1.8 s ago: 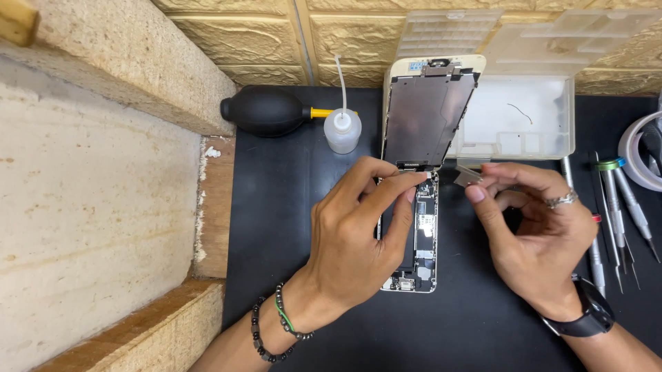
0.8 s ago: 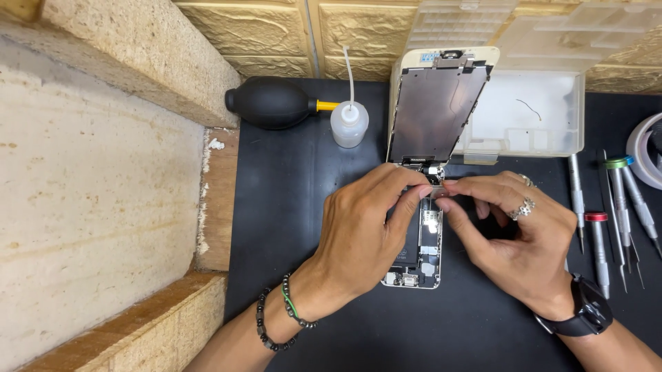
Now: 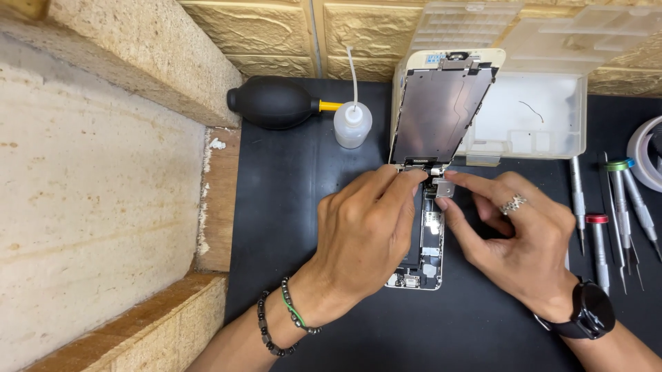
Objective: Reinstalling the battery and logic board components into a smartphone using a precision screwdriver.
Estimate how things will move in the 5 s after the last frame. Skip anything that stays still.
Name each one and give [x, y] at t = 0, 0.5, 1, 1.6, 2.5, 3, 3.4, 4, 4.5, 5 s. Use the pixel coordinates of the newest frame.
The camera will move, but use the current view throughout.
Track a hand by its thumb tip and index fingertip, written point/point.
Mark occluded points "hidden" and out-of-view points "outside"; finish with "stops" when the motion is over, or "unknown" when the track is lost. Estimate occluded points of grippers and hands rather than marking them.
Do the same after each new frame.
small metal shield plate: [443, 188] [436, 195] [429, 196] [428, 181] [435, 192] [432, 188] stops
left hand: [402, 185]/[419, 175] [423, 188]/[422, 184] [413, 191]/[416, 201] [412, 177]/[414, 181] [423, 186]/[426, 194] [403, 185]/[416, 186] [398, 197]/[418, 185] [397, 194]/[427, 181] stops
right hand: [447, 193]/[451, 174] [437, 199]/[441, 184] [426, 227]/[433, 213] [464, 170]/[475, 182] [430, 192]/[452, 196] [438, 187]/[441, 177] [437, 187]/[443, 173] [433, 195]/[441, 191] [438, 202]/[441, 189] [441, 198]/[441, 188]

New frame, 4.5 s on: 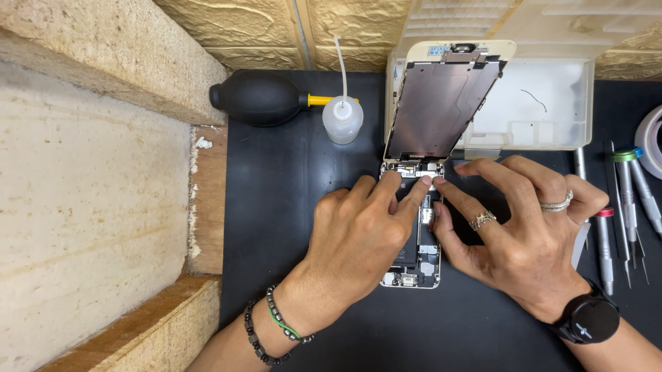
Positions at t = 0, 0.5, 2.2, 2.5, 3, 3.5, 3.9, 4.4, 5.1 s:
red-capped precision screwdriver: [605, 256] [605, 256] [605, 256] [605, 256] [605, 256] [627, 254] [617, 203] [644, 168] [635, 159]
left hand: [394, 191]/[424, 175] [393, 195]/[425, 175] [380, 198]/[427, 179] [376, 200]/[429, 179] [375, 201]/[431, 180] [371, 201]/[427, 180] [376, 200]/[430, 179] [380, 203]/[430, 179] [380, 206]/[431, 179]
right hand: [436, 199]/[440, 185] [440, 196]/[439, 185] [655, 149]/outside [607, 166]/[634, 155] [603, 243]/[615, 198] [621, 239]/[629, 204] [616, 197]/outside [616, 166]/outside [616, 152]/outside

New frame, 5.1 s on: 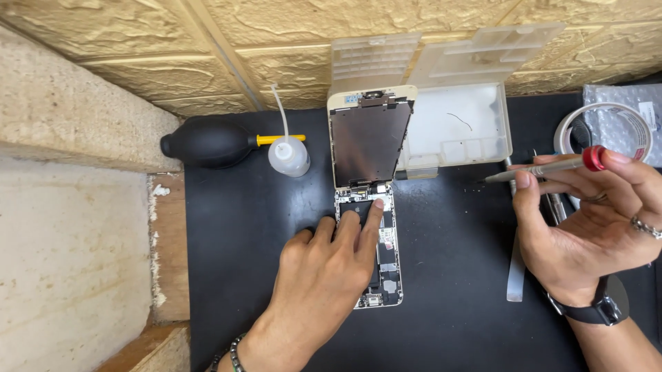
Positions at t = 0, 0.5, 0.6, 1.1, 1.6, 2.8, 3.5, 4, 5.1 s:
red-capped precision screwdriver: [540, 169] [535, 172] [535, 172] [540, 170] [465, 173] [454, 174] [453, 175] [458, 178] [458, 182]
left hand: [333, 233]/[376, 203] [352, 221]/[376, 202] [353, 220]/[375, 202] [352, 216]/[375, 202] [349, 218]/[369, 202] [335, 224]/[367, 202] [338, 221]/[368, 202] stops
right hand: [528, 163]/[589, 159] [524, 163]/[590, 156] [523, 163]/[588, 156] [525, 161]/[591, 149] [468, 174]/[532, 156] [458, 172]/[513, 152] [458, 173]/[511, 154] [460, 173]/[513, 153] [461, 180]/[515, 161]

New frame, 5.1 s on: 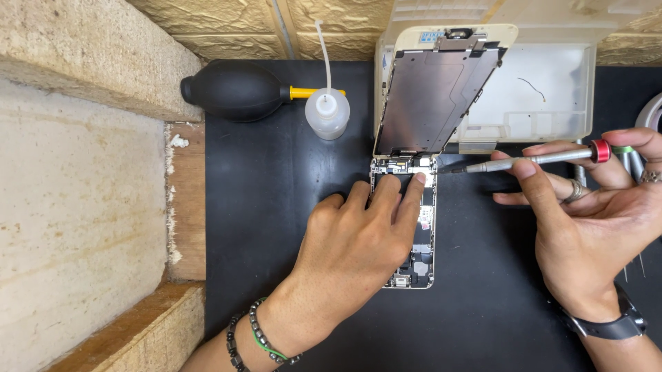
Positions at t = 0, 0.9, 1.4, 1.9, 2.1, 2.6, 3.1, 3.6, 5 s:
red-capped precision screwdriver: [522, 162] [525, 163] [528, 167] [528, 168] [528, 167] [530, 169] [527, 170] [525, 172] [468, 189]
left hand: [377, 193]/[413, 176] [375, 194]/[413, 176] [374, 194]/[412, 176] [376, 193]/[412, 177] [376, 194]/[412, 177] [374, 194]/[412, 176] [377, 195]/[412, 176] [375, 195]/[412, 177] [391, 198]/[422, 179]
right hand: [524, 160]/[606, 142] [530, 160]/[613, 140] [527, 160]/[614, 138] [525, 160]/[609, 135] [526, 160]/[612, 137] [525, 161]/[547, 175] [524, 161]/[580, 146] [517, 167]/[593, 154] [449, 196]/[498, 189]

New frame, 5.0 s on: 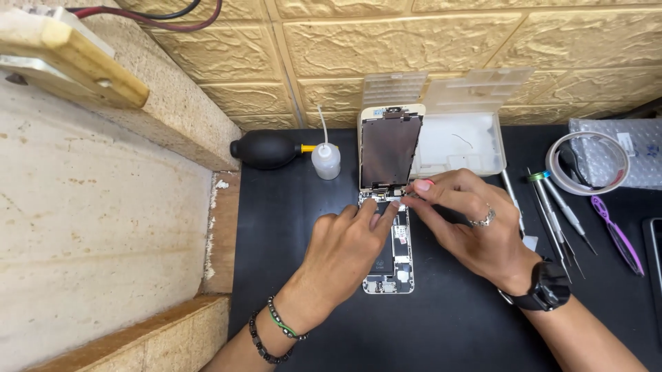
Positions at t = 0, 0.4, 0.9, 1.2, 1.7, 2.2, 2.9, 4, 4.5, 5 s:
red-capped precision screwdriver: [414, 192] [417, 189] [416, 189] [418, 190] [419, 188] [419, 189] [449, 180] [420, 190] stops
right hand: [407, 202]/[425, 186] [409, 200]/[430, 184] [409, 201]/[431, 185] [413, 203]/[429, 184] [411, 200]/[435, 182] [409, 200]/[433, 183] [424, 192]/[479, 171] [414, 197]/[436, 188] [410, 201]/[441, 187] [419, 197]/[440, 177]

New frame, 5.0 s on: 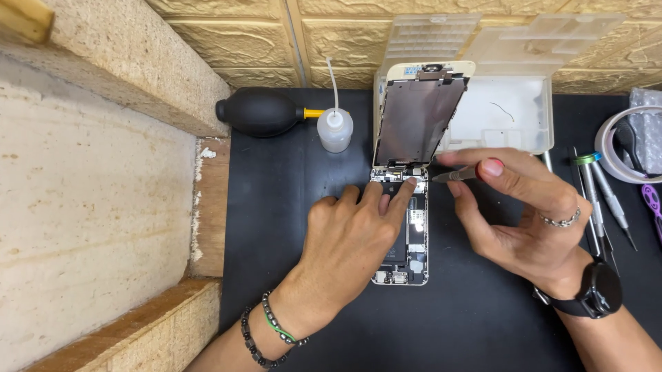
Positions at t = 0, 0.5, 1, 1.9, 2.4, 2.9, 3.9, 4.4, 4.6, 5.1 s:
red-capped precision screwdriver: [460, 175] [459, 178] [461, 173] [478, 160] [472, 164] [470, 166] [482, 161] [499, 160] [490, 158] [466, 158]
left hand: [378, 194]/[408, 178] [381, 200]/[409, 178] [382, 200]/[407, 179] [383, 198]/[407, 179] [381, 201]/[408, 179] [387, 203]/[407, 180] [383, 203]/[409, 180] [381, 200]/[408, 180] [372, 218]/[412, 181] [374, 220]/[411, 181]
right hand: [450, 184]/[490, 164] [442, 187]/[482, 170] [448, 181]/[484, 159] [460, 169]/[519, 140] [458, 170]/[512, 149] [460, 174]/[500, 145] [464, 167]/[523, 141] [480, 167]/[557, 137] [473, 167]/[545, 136] [452, 163]/[515, 133]

